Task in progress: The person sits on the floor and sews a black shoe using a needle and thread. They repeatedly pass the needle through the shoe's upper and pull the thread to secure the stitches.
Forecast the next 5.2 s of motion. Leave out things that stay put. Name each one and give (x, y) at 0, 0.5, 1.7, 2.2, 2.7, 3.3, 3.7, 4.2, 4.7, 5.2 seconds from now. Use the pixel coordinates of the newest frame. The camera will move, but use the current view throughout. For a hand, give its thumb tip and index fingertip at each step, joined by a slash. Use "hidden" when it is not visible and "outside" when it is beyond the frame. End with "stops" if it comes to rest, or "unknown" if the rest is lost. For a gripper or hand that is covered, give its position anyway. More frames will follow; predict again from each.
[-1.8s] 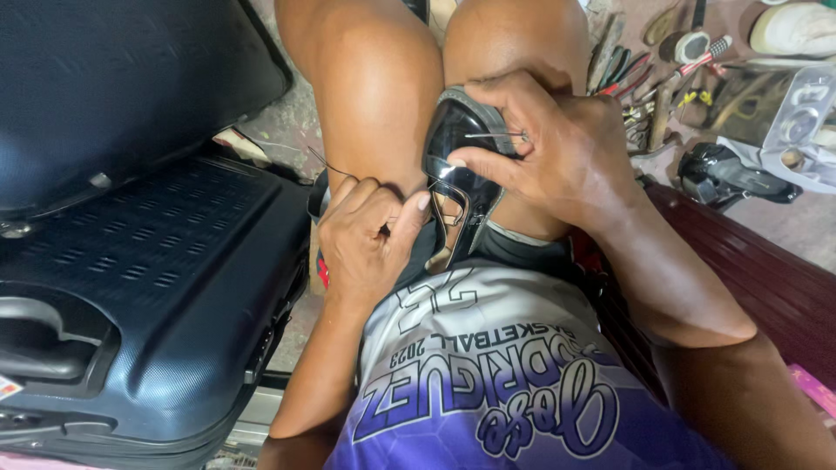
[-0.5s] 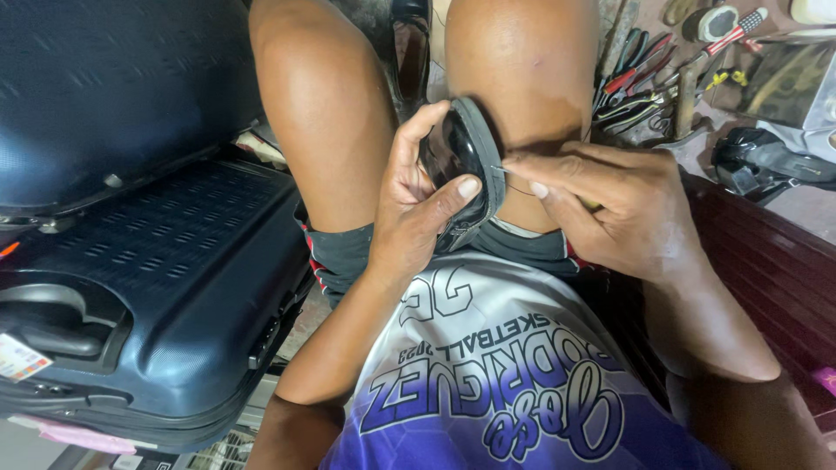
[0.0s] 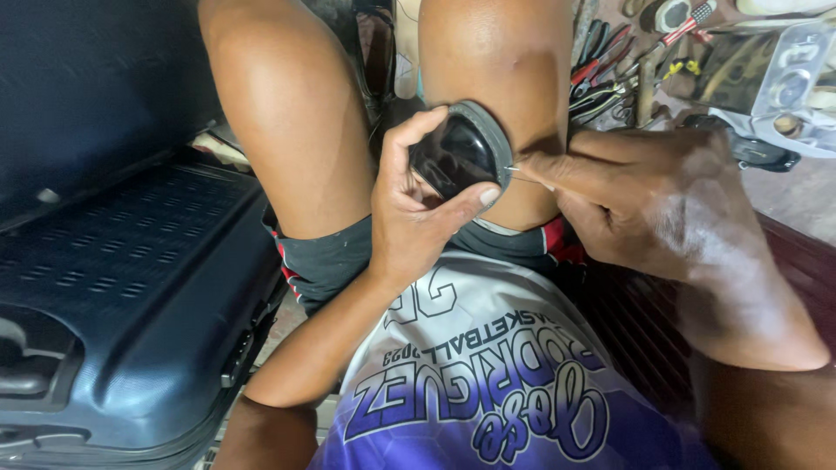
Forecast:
black leather shoe: (460, 157) (451, 152) (485, 174) (485, 174) (485, 178) (478, 170) (476, 169) (479, 161) (462, 172) (452, 149)
wooden-handled sewing awl: (529, 172) (497, 164) (602, 175) (607, 185) (559, 192) (538, 183) (543, 182) (556, 180) (569, 178) (582, 177)
black thread: hidden hidden hidden (415, 223) hidden hidden hidden hidden (543, 174) (564, 188)
left hand: (494, 191)/(444, 113) (486, 178)/(439, 107) (427, 231)/(411, 207) (392, 200)/(408, 208) (467, 200)/(492, 189) (470, 200)/(480, 213) (464, 200)/(469, 214) (453, 202)/(467, 206) (427, 234)/(424, 204) (548, 204)/(549, 181)
right hand: (551, 179)/(530, 159) (517, 163)/(516, 162) (583, 174)/(578, 170) (583, 185)/(576, 173) (564, 198)/(563, 189) (548, 190)/(561, 179) (534, 198)/(564, 184) (546, 179)/(637, 184) (637, 136)/(694, 165) (578, 178)/(643, 182)

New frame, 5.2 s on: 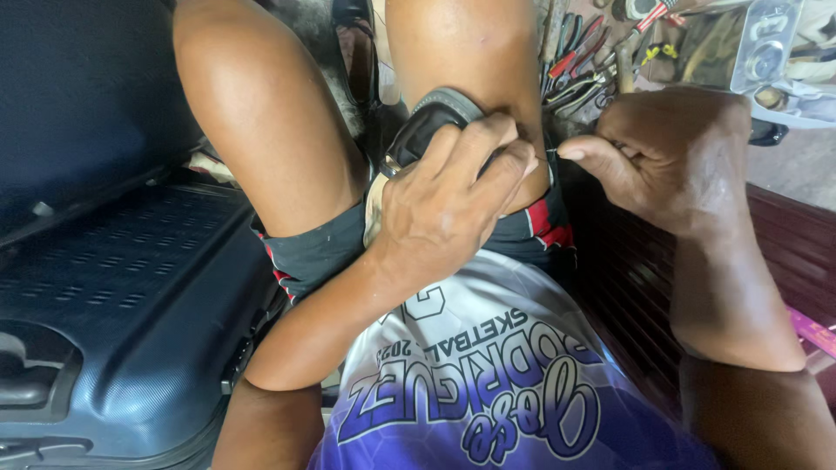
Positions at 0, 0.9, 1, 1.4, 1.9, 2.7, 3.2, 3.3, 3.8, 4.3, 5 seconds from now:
black leather shoe: (425, 133) (415, 119) (420, 115) (425, 120) (431, 126) (429, 152) (411, 144) (414, 146) (369, 201) (437, 157) (432, 161)
wooden-handled sewing awl: (559, 150) (558, 155) (562, 147) (539, 146) (680, 153) (573, 181) hidden hidden hidden (532, 142) (534, 135)
black thread: (538, 159) (541, 159) (537, 169) (522, 144) hidden hidden (544, 173) (543, 178) hidden hidden hidden
left hand: (524, 176)/(519, 152) (544, 161)/(539, 136) (537, 159)/(526, 146) (511, 144)/(503, 134) (523, 174)/(547, 103) (548, 215)/(553, 113) (546, 217)/(519, 94) (547, 211)/(514, 84) (494, 202)/(490, 123) (426, 199)/(400, 176) (353, 193)/(367, 198)
right hand: (554, 151)/(620, 149) (559, 147)/(630, 161) (557, 140)/(625, 156) (542, 153)/(557, 158) (661, 188)/(638, 189) (535, 190)/(540, 154) outside (823, 33)/(790, 41) (568, 132)/(549, 124) (474, 171)/(491, 100) (481, 171)/(495, 95)

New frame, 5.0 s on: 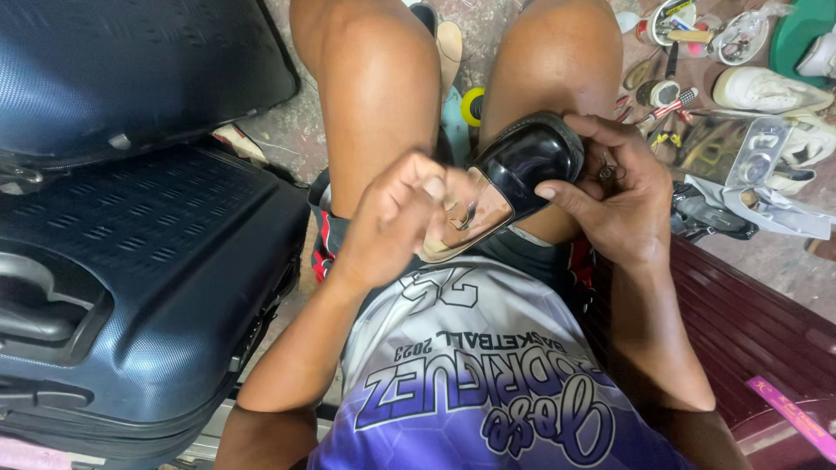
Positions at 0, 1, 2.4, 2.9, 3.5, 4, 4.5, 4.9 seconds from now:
black leather shoe: (512, 172) (519, 174) (531, 171) (518, 170) (508, 175) (506, 161) (502, 166) (510, 164)
wooden-handled sewing awl: (606, 171) (606, 182) hidden (581, 153) (565, 161) (643, 185) (607, 189) (580, 177)
black thread: hidden hidden (370, 163) (390, 157) (377, 170) (381, 156) stops
left hand: (442, 182)/(449, 191) (471, 183)/(462, 167) (470, 188)/(441, 203) (416, 185)/(439, 203) (466, 199)/(440, 222) (496, 192)/(472, 121) (515, 193)/(479, 127) (534, 193)/(497, 120)
right hand: (548, 193)/(578, 129) (537, 192)/(573, 122) (521, 217)/(565, 127) (516, 173)/(548, 111) (507, 178)/(529, 114) (607, 162)/(596, 144) (587, 183)/(570, 160) (597, 177)/(582, 162)

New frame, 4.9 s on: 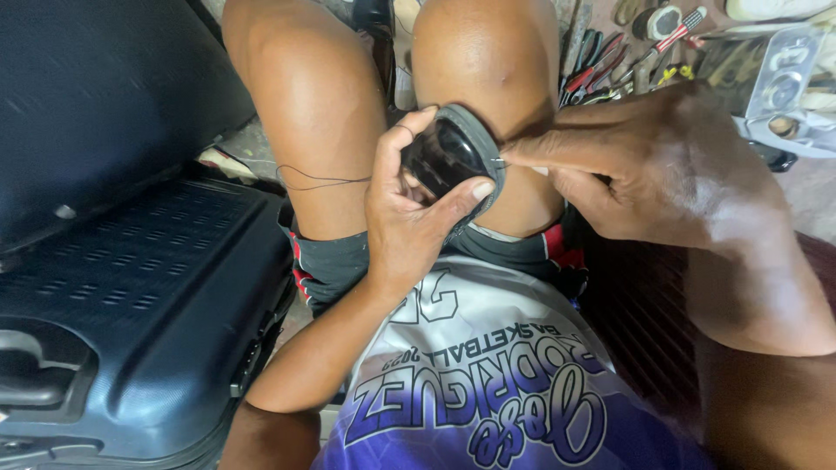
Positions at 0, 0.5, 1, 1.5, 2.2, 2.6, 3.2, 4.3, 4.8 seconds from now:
black leather shoe: (453, 159) (450, 153) (447, 147) (479, 180) (475, 174) (476, 173) (474, 177) (474, 168) (474, 167)
wooden-handled sewing awl: (522, 164) (491, 155) (547, 162) (594, 168) (602, 171) (556, 173) (538, 180) (544, 161) (645, 152)
black thread: (320, 180) (323, 178) (323, 167) (317, 215) (268, 210) hidden hidden hidden (546, 150)
left hand: (486, 185)/(435, 114) (488, 167)/(442, 107) (469, 183)/(424, 116) (190, 207)/(194, 218) (326, 225)/(340, 223) (438, 206)/(460, 201) (458, 206)/(471, 215) (453, 207)/(473, 201) (418, 212)/(439, 185)
right hand: (541, 161)/(521, 149) (512, 134)/(547, 161) (484, 142)/(491, 141) (580, 174)/(575, 165) (585, 172)/(569, 159) (571, 182)/(561, 167) (546, 201)/(559, 182) (533, 169)/(589, 165) (582, 160)/(659, 150)

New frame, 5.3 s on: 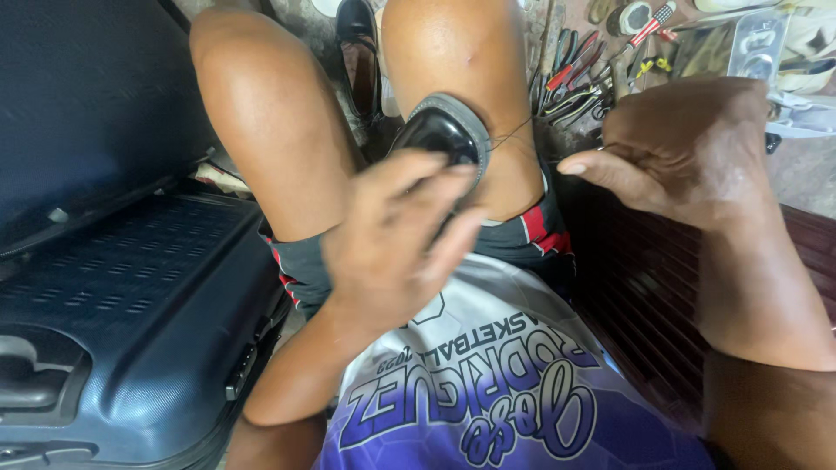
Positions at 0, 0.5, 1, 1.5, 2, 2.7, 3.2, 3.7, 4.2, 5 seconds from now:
black leather shoe: (441, 141) (467, 127) (459, 135) (451, 141) (439, 143) (435, 147) (465, 170) (455, 165) stops
wooden-handled sewing awl: (621, 137) (613, 145) (605, 153) (594, 182) (613, 190) hidden hidden (547, 143) (550, 133) (557, 140)
black thread: (512, 133) (533, 133) (523, 158) (524, 195) (521, 192) (525, 194) (529, 133) hidden hidden (327, 172)
left hand: (477, 209)/(460, 173) (506, 160)/(500, 150) (474, 182)/(475, 124) (542, 196)/(525, 102) (539, 209)/(528, 118) (544, 211)/(510, 92) (465, 185)/(471, 140) (434, 208)/(398, 175) (413, 182)/(400, 175) (276, 197)/(247, 241)
right hand: (559, 168)/(639, 162) (537, 228)/(558, 166) (562, 164)/(569, 163) (536, 185)/(541, 174) (529, 194)/(538, 179) (744, 59)/(739, 36) (589, 142)/(555, 113) (482, 172)/(491, 100) (490, 168)/(504, 102) (490, 154)/(510, 95)

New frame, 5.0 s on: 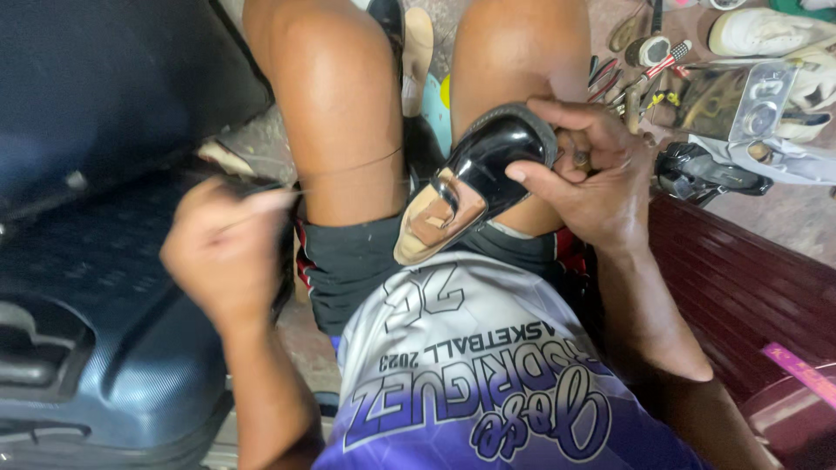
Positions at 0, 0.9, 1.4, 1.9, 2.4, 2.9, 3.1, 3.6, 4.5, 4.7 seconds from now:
black leather shoe: (481, 172) (467, 181) (466, 176) (468, 183) (467, 169) (473, 168) (473, 169) (474, 164) (461, 152) (472, 171)
wooden-handled sewing awl: (580, 159) (606, 191) (535, 150) (538, 150) (582, 104) (550, 171) (548, 172) (536, 164) hidden hidden
black thread: (350, 167) (318, 172) (321, 170) (335, 179) (329, 170) (341, 167) (339, 168) (334, 167) (332, 166) (321, 173)
left hand: (296, 186)/(261, 229) (431, 190)/(404, 211) (391, 193)/(396, 203) (426, 200)/(407, 218) (455, 187)/(428, 133) (489, 186)/(447, 129) (490, 186)/(445, 123) (505, 187)/(459, 123) (505, 169)/(462, 113) (444, 189)/(442, 154)
right hand: (512, 166)/(539, 111) (549, 221)/(565, 108) (473, 182)/(488, 106) (476, 176)/(483, 111) (587, 116)/(572, 113) (554, 172)/(531, 146) (556, 176)/(538, 151) (568, 166)/(549, 150) (519, 154)/(530, 153) (545, 167)/(550, 159)

